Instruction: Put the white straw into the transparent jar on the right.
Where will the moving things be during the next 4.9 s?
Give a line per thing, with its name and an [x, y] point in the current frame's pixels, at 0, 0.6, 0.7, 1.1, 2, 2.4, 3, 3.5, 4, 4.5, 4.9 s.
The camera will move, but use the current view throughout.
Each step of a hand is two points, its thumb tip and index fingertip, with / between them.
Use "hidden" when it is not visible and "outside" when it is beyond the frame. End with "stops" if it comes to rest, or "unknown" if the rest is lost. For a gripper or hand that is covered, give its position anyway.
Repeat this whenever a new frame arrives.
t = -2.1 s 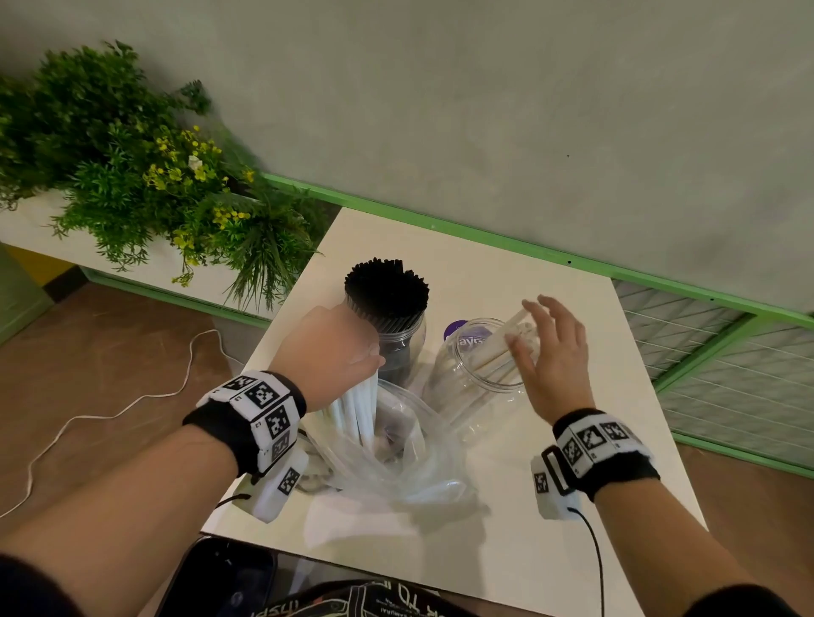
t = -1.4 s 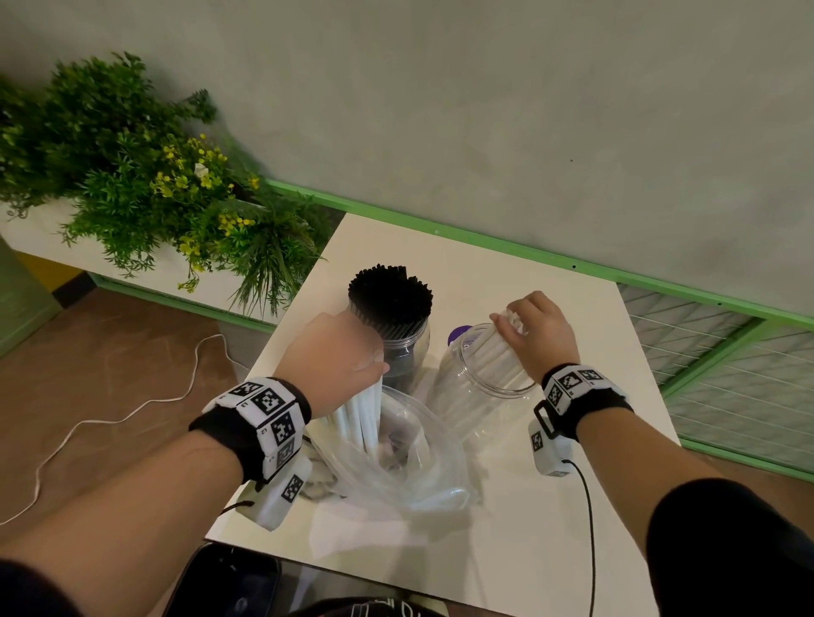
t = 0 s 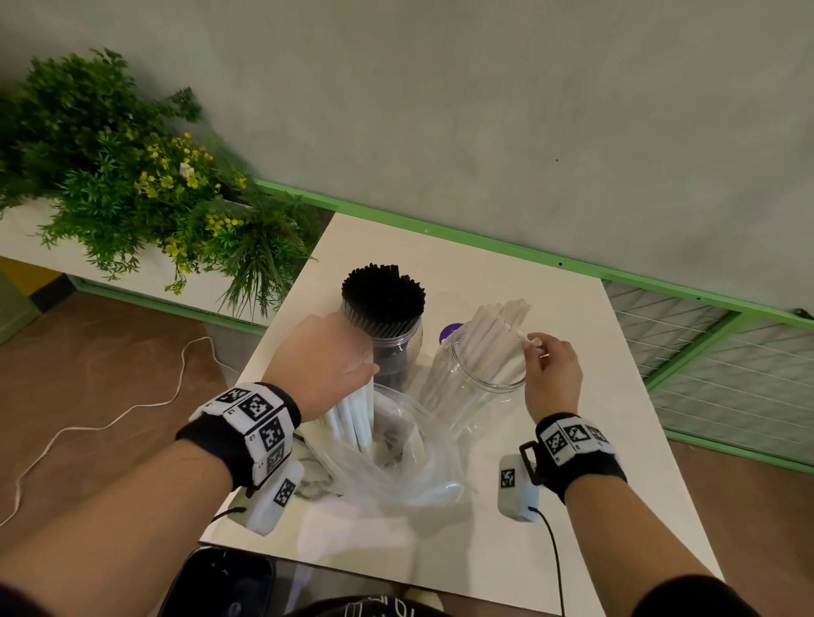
left hand: [376, 367]/[366, 362] [376, 366]/[366, 362] [376, 366]/[366, 362] [374, 364]/[365, 360] [372, 367]/[363, 363] [372, 363]/[363, 349] [342, 395]/[343, 334] [346, 375]/[348, 349] [356, 378]/[358, 356] [349, 372]/[349, 363] [350, 371]/[351, 363]
right hand: [532, 341]/[530, 336] [536, 315]/[526, 300] [535, 318]/[530, 303] [505, 342]/[506, 330] [518, 326]/[524, 309] [348, 417]/[380, 339] [330, 411]/[345, 369] [348, 383]/[355, 363] [349, 387]/[354, 358] [380, 362]/[377, 322] [396, 357]/[384, 335]

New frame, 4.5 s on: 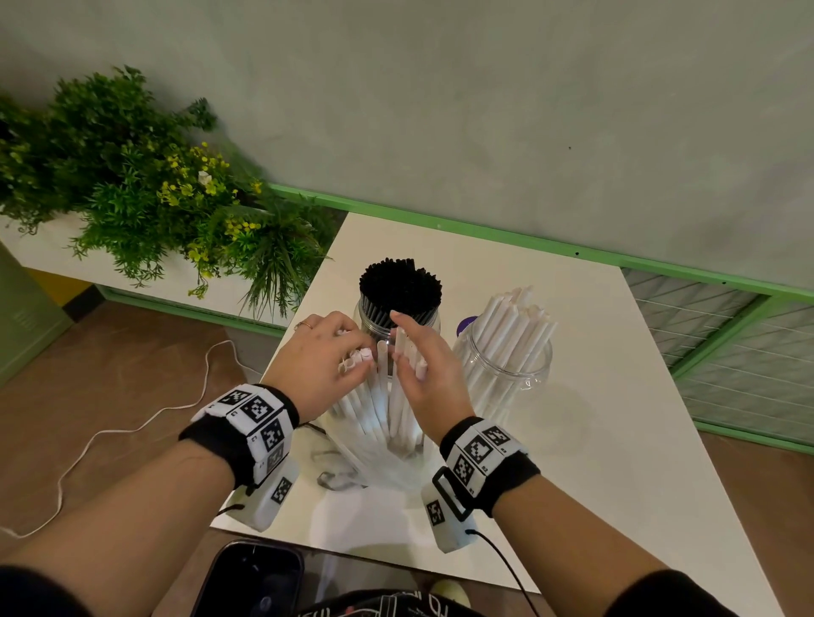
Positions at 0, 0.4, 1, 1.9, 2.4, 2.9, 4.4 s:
small bunch of white straws: [406, 397] [409, 397] [399, 401] [493, 315] [567, 291] [552, 307] [493, 363]
right hand: [400, 353]/[396, 313] [416, 347]/[403, 326] [378, 344]/[364, 314] [560, 260]/[559, 240] [649, 255]/[662, 232] [618, 262]/[613, 236] [498, 315]/[485, 310]

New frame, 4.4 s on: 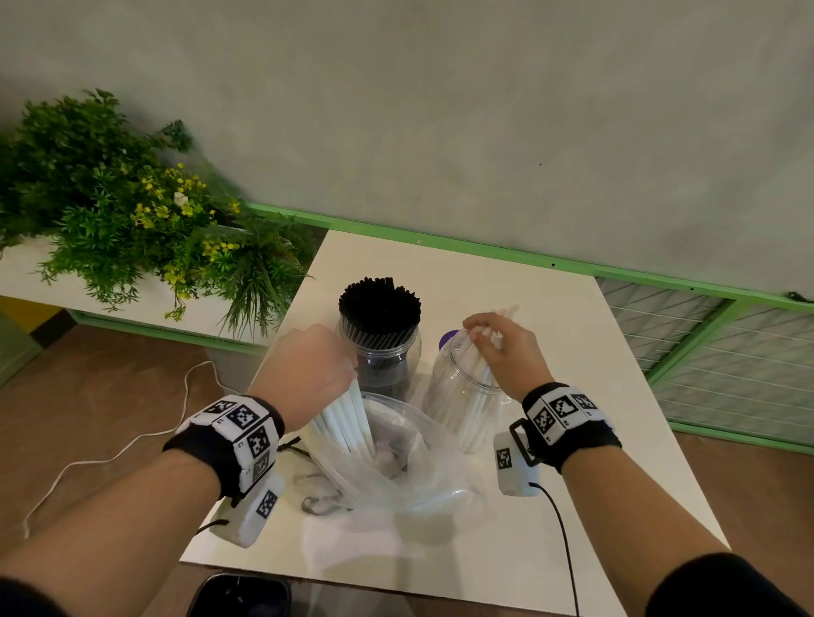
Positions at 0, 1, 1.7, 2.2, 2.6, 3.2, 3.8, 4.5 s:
right hand: [476, 331]/[463, 327] [506, 330]/[520, 310] [542, 338]/[532, 332] [499, 351]/[526, 315] [455, 327]/[479, 300] [469, 321]/[478, 309] [469, 309]/[474, 304] [472, 301]/[472, 301]

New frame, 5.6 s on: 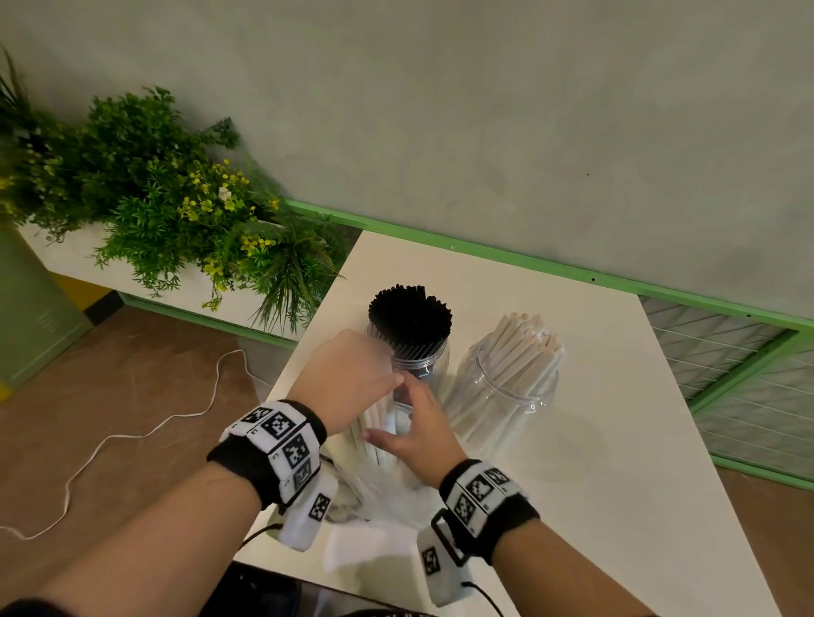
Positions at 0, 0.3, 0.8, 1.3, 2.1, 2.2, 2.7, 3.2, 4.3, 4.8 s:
large bundle of white straws: [373, 425] [365, 424] [356, 446] [367, 446] [369, 435] stops
small bunch of white straws: hidden hidden [397, 430] [416, 432] [554, 343] [539, 349] [507, 373] [509, 384] [509, 384] hidden
left hand: [401, 380]/[394, 354] [369, 422]/[375, 362] [369, 412]/[371, 389] [374, 407]/[379, 395] [379, 399]/[382, 386] stops
right hand: [359, 432]/[386, 370] [355, 425]/[368, 389] [374, 420]/[380, 408] [434, 385]/[434, 358] [610, 308]/[630, 277] [593, 311]/[608, 283] [524, 337]/[540, 309] [562, 350]/[571, 341] [540, 356]/[549, 324] [485, 342]/[499, 300]

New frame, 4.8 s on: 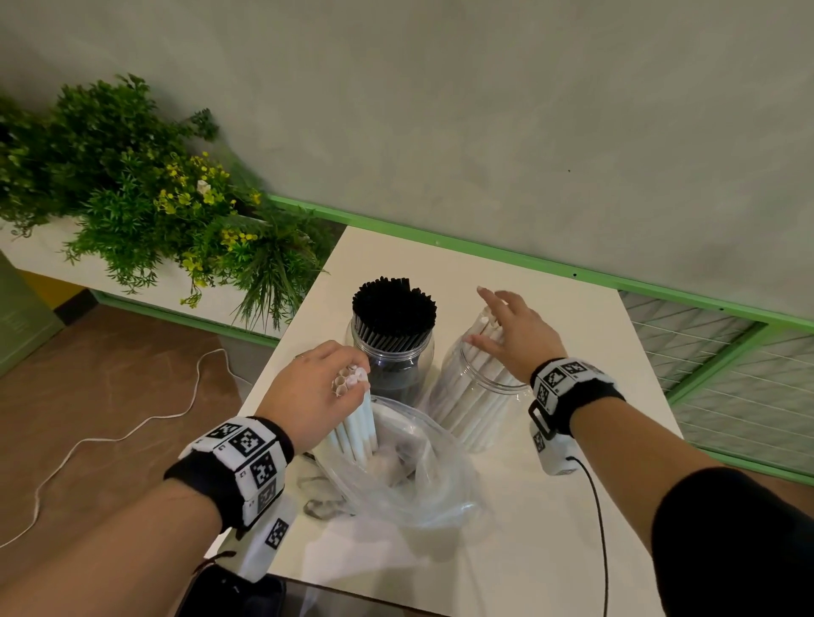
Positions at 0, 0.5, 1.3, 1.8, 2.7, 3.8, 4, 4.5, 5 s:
large bundle of white straws: [355, 422] [355, 421] [355, 422] [337, 411] [347, 412] [390, 427] [385, 429] [376, 419] [378, 425]
small bunch of white straws: hidden hidden hidden hidden hidden [414, 430] [411, 428] [402, 416] [414, 425]
left hand: [365, 384]/[367, 374] [367, 384]/[369, 373] [365, 383]/[369, 373] [349, 384]/[348, 355] [353, 402]/[356, 350] [393, 395]/[401, 368] [396, 394]/[401, 369] [391, 381]/[401, 361] [393, 387]/[402, 373]
right hand: [470, 334]/[483, 292] [480, 314]/[491, 295] [482, 314]/[491, 302] [323, 434]/[353, 371] [345, 403]/[350, 374] [400, 428]/[389, 390] [400, 423]/[390, 392] [355, 460]/[400, 367] [401, 398]/[404, 394]

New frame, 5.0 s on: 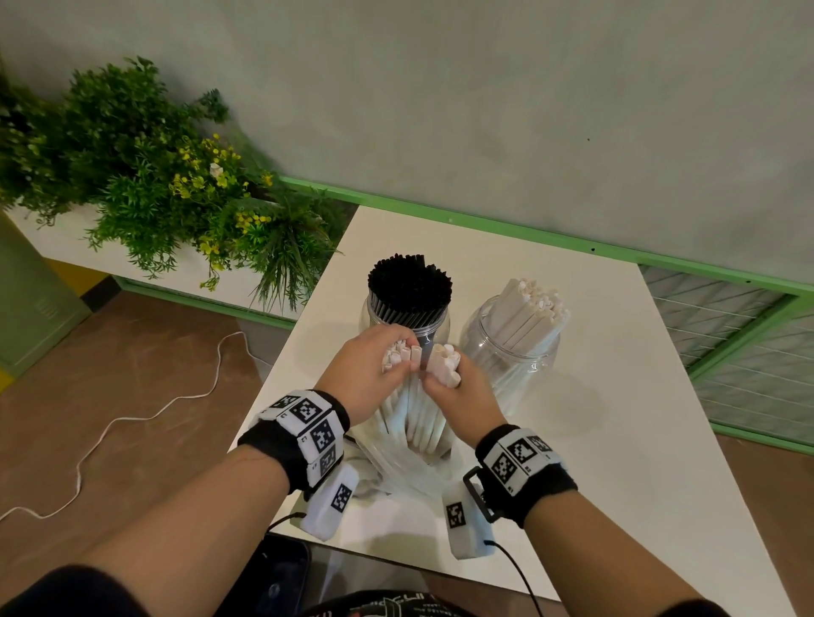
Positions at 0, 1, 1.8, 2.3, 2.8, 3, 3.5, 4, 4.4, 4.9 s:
small bunch of white straws: [432, 398] [514, 338] [604, 276] [548, 294] [524, 321] [524, 321] [524, 321] hidden hidden hidden
left hand: [410, 362]/[419, 347] [412, 356]/[415, 341] [416, 349]/[417, 335] [413, 348]/[414, 336] [414, 346]/[413, 334] [415, 346]/[414, 333] stops
right hand: [418, 373]/[421, 369] [548, 292]/[567, 269] [636, 238]/[666, 205] [558, 252]/[565, 230] [539, 297]/[562, 257] [537, 322]/[548, 279] [526, 324]/[539, 271] [500, 309]/[500, 284] [523, 332]/[531, 285] [485, 305]/[502, 280]

